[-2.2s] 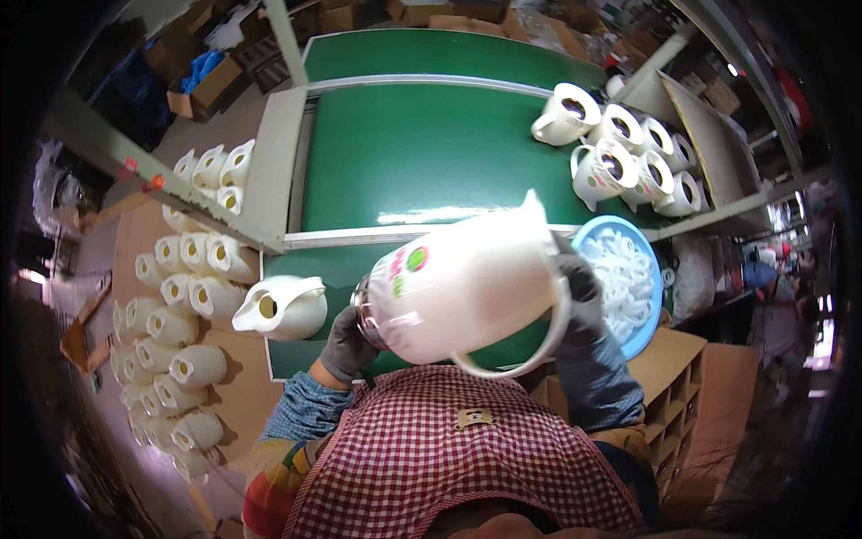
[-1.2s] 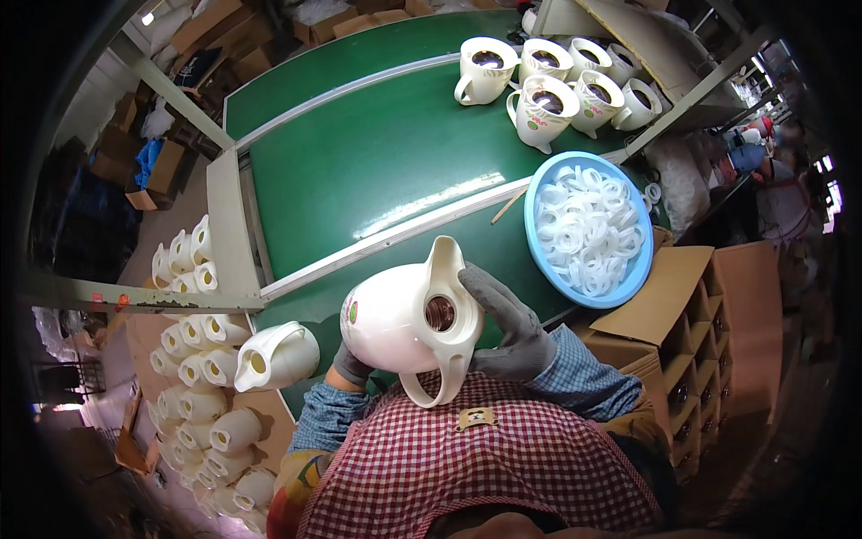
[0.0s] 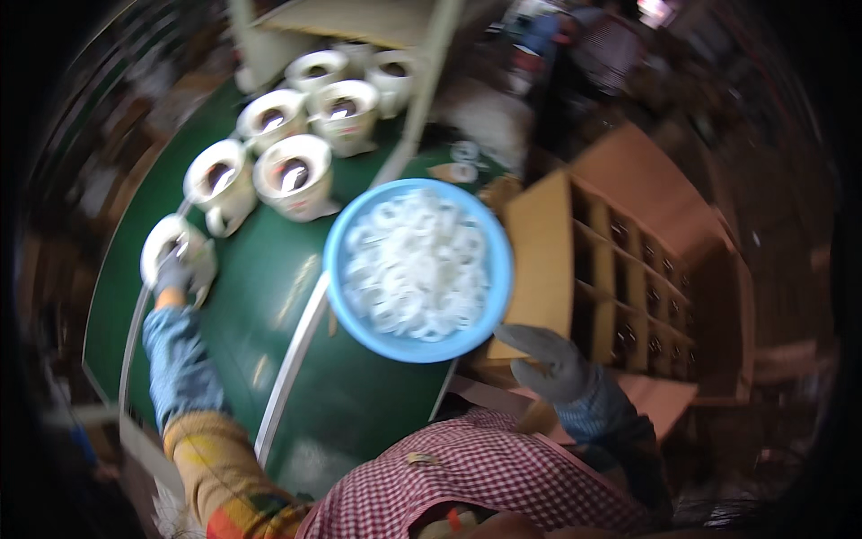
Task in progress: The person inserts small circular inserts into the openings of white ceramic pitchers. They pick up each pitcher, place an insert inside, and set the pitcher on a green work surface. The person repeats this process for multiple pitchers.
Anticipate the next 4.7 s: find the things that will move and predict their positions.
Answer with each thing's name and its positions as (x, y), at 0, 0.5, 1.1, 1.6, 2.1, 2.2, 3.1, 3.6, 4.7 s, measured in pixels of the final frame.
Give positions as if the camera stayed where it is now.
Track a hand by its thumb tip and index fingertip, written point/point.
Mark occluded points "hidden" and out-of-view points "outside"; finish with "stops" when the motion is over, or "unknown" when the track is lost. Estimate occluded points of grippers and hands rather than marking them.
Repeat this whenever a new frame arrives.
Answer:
shiny glass liner: hidden (619, 336) (588, 341) (364, 482) (354, 502) (347, 499) outside outside (333, 522)
white plastic ring: hidden hidden hidden hidden (341, 299) (319, 375) outside outside hidden
white pitcher: outside outside outside outside outside outside outside outside (332, 538)
left hand: (184, 265)/(180, 242) (241, 353)/(238, 333) (372, 439)/(360, 398) (336, 517)/(342, 459) (332, 536)/(331, 481) (322, 533)/(326, 481) (331, 538)/(314, 522) outside (332, 529)/(306, 499)
right hand: (513, 368)/(504, 335) (611, 345)/(620, 320) (620, 363)/(636, 320) (363, 291)/(346, 263) (340, 294)/(341, 285) (318, 371)/(313, 360) outside/(285, 538) outside outside/(305, 518)

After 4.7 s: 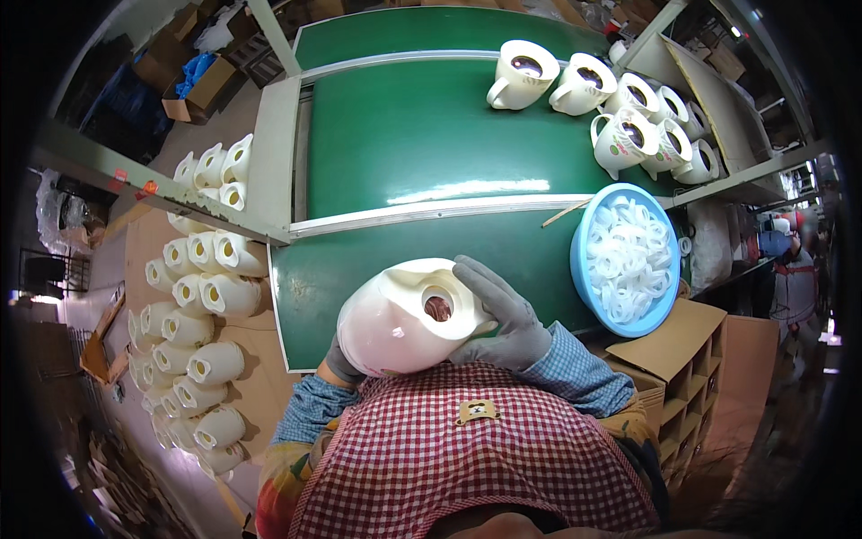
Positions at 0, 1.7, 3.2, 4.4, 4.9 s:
shiny glass liner: (438, 307) (570, 117) hidden hidden hidden
white pitcher: (408, 318) (566, 123) hidden hidden hidden
white pitcher: hidden hidden (212, 468) (209, 462) (180, 434)
white pitcher: hidden hidden (212, 437) (223, 447) (225, 455)
white pitcher: hidden hidden (194, 400) (210, 378) (247, 347)
white pitcher: hidden hidden (193, 403) (221, 384) (267, 406)
left hand: (409, 314)/(412, 275) (548, 149)/(557, 142) (274, 470)/(267, 469) (235, 438)/(214, 436) (232, 452)/(206, 431)
right hand: (456, 364)/(458, 271) (555, 322)/(557, 285) (312, 421)/(295, 406) (220, 366)/(206, 365) (295, 370)/(264, 337)

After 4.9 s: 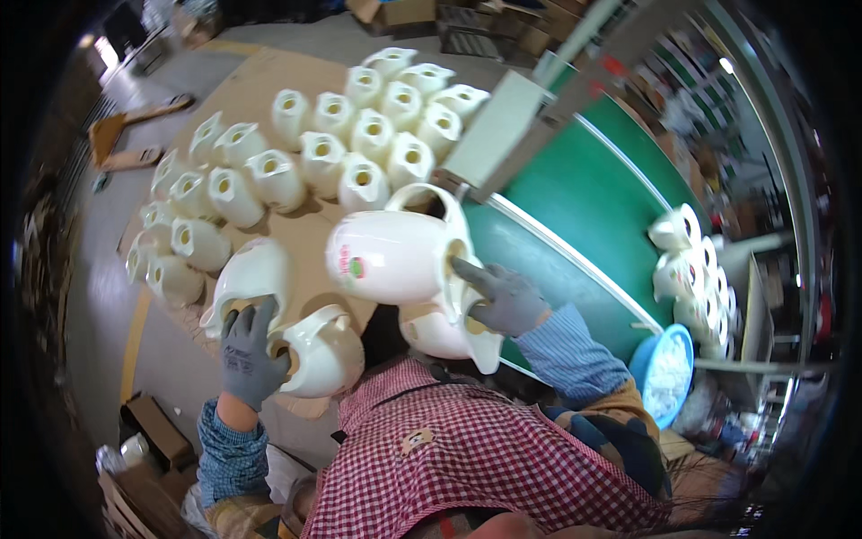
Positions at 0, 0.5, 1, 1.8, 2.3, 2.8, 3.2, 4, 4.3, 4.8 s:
white pitcher: (249, 283) (580, 244) (588, 250) hidden hidden hidden hidden hidden hidden hidden
white pitcher: (321, 353) (572, 325) (566, 325) hidden hidden hidden hidden hidden hidden hidden
white pitcher: (401, 256) (606, 289) (606, 279) stops
white pitcher: (451, 330) (598, 353) stops
white pitcher: hidden hidden hidden (224, 182) (222, 182) (226, 176) (226, 194) (235, 202) (219, 189) (213, 194)
white pitcher: hidden hidden (279, 179) (279, 179) (279, 179) (281, 178) (288, 209) (306, 226) (272, 208) (265, 212)
white pitcher: hidden hidden (323, 161) (323, 161) (323, 161) (328, 159) (339, 178) (333, 181) (335, 173) (334, 173)
white pitcher: hidden hidden (387, 193) (347, 191) (351, 185) (350, 192) (373, 199) (374, 198) (361, 206) (362, 204)
left hand: (280, 348)/(271, 302) (570, 303)/(594, 275) (581, 312)/(595, 276) (253, 211)/(241, 174) (265, 202)/(262, 171) (273, 202)/(269, 184) (267, 241)/(268, 223) (279, 251)/(283, 236) (250, 242)/(250, 225) (249, 234)/(251, 219)
right hand: (472, 313)/(456, 263) (613, 342)/(626, 307) (643, 329)/(656, 306) (346, 195)/(336, 153) (350, 190)/(339, 160) (345, 181)/(345, 171) (369, 215)/(358, 195) (359, 198)/(358, 192) (352, 203)/(351, 187) (356, 190)/(356, 181)

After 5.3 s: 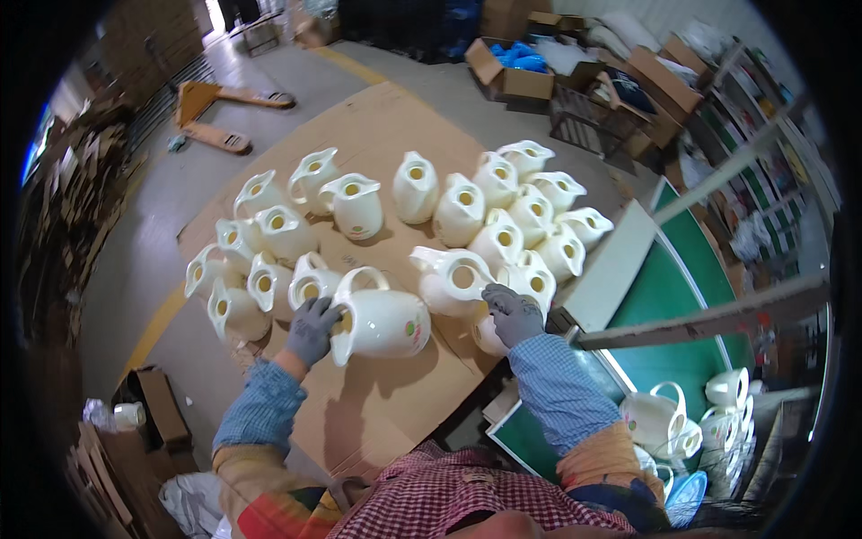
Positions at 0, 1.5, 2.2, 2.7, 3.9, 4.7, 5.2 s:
white pitcher: (314, 283) (663, 295) (640, 287) (637, 294) stops
white pitcher: (381, 321) (673, 345) (646, 338) (658, 336) stops
white pitcher: (453, 280) (706, 352) (690, 337) stops
white pitcher: (501, 326) (720, 389) (675, 379) (690, 382) stops
white pitcher: hidden hidden hidden hidden (208, 271) (217, 282) (254, 315)
white pitcher: hidden hidden hidden (323, 442) (200, 302) (208, 313) (248, 346)
white pitcher: hidden hidden hidden hidden (238, 247) (244, 252) (282, 276)
white pitcher: hidden hidden hidden (381, 347) (242, 233) (261, 239) (307, 251)
white pitcher: hidden hidden hidden (367, 402) (246, 288) (267, 295) (315, 323)
left hand: (334, 328)/(339, 312) (659, 330)/(667, 322) (640, 328)/(654, 312) (509, 429)/(513, 409) (227, 303)/(219, 264) (242, 311)/(239, 286) (278, 351)/(272, 324)
right hand: (495, 314)/(484, 299) (716, 377)/(717, 365) (689, 364)/(696, 348) (659, 417)/(653, 395) (274, 281)/(267, 231) (287, 276)/(269, 260) (350, 316)/(319, 277)

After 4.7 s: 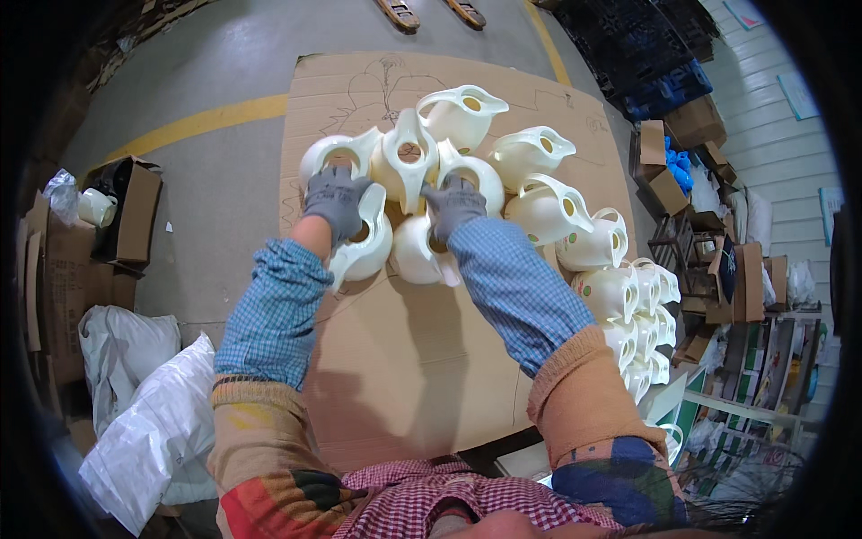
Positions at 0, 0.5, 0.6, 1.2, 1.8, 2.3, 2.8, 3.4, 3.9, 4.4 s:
white pitcher: (337, 162) (360, 238) (359, 232) (370, 238) (530, 462) (607, 473) (602, 457) (558, 429) (558, 429) hidden
white pitcher: (360, 243) (398, 333) (402, 328) (414, 344) outside outside (564, 528) stops
white pitcher: (405, 159) (438, 228) (439, 228) (445, 255) (573, 486) (605, 501) stops
white pitcher: (470, 182) (508, 244) (510, 244) (517, 276) (605, 500) (615, 512) (604, 512) stops
white pitcher: (424, 251) (463, 327) (463, 323) (473, 349) outside outside outside stops
left hand: (350, 226)/(364, 189) (370, 307)/(381, 270) (368, 296)/(378, 259) (371, 311)/(383, 279) (468, 516)/(496, 507) (568, 510)/(582, 494) (560, 509)/(582, 490) (505, 408)/(497, 371) (634, 450)/(650, 420) outside
right hand: (437, 229)/(425, 191) (473, 323)/(477, 263) (473, 323)/(476, 261) (486, 322)/(469, 281) (536, 535)/(567, 514) (585, 529)/(606, 512) outside outside outside outside

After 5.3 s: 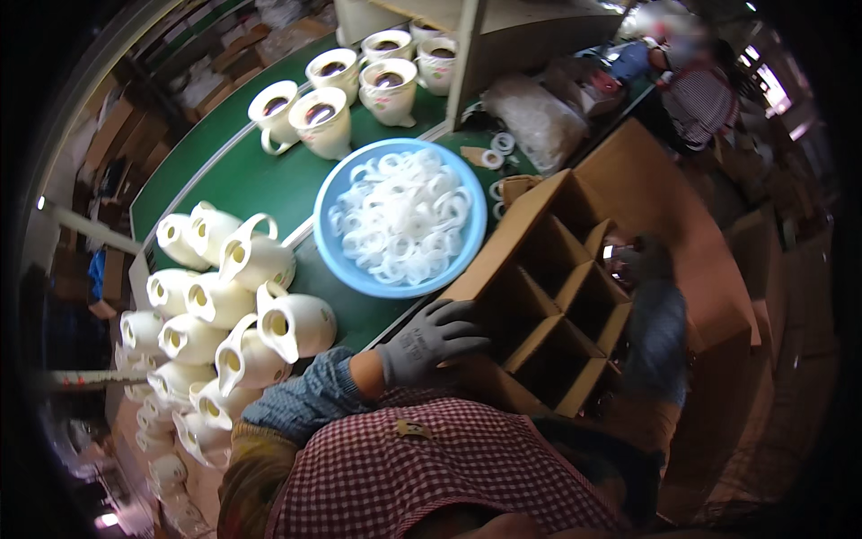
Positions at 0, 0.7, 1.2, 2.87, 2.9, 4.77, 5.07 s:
white pitcher: (257, 259) (257, 259) (257, 259) (257, 259) (257, 259) (276, 332) (274, 341)
shiny glass liner: (618, 257) (289, 347) (244, 356) (233, 358) (233, 358) hidden (266, 324)
left hand: (460, 374)/(486, 343) (255, 364)/(295, 335) (211, 383)/(246, 346) (238, 347)/(284, 324) (237, 348)/(284, 324) (279, 362)/(256, 318) (292, 354)/(276, 302)
right hand: (617, 254)/(626, 242) (326, 260)/(328, 248) (354, 226)/(366, 226) (287, 364)/(253, 321) (288, 367)/(254, 314) (298, 364)/(259, 317) (300, 374)/(257, 316)

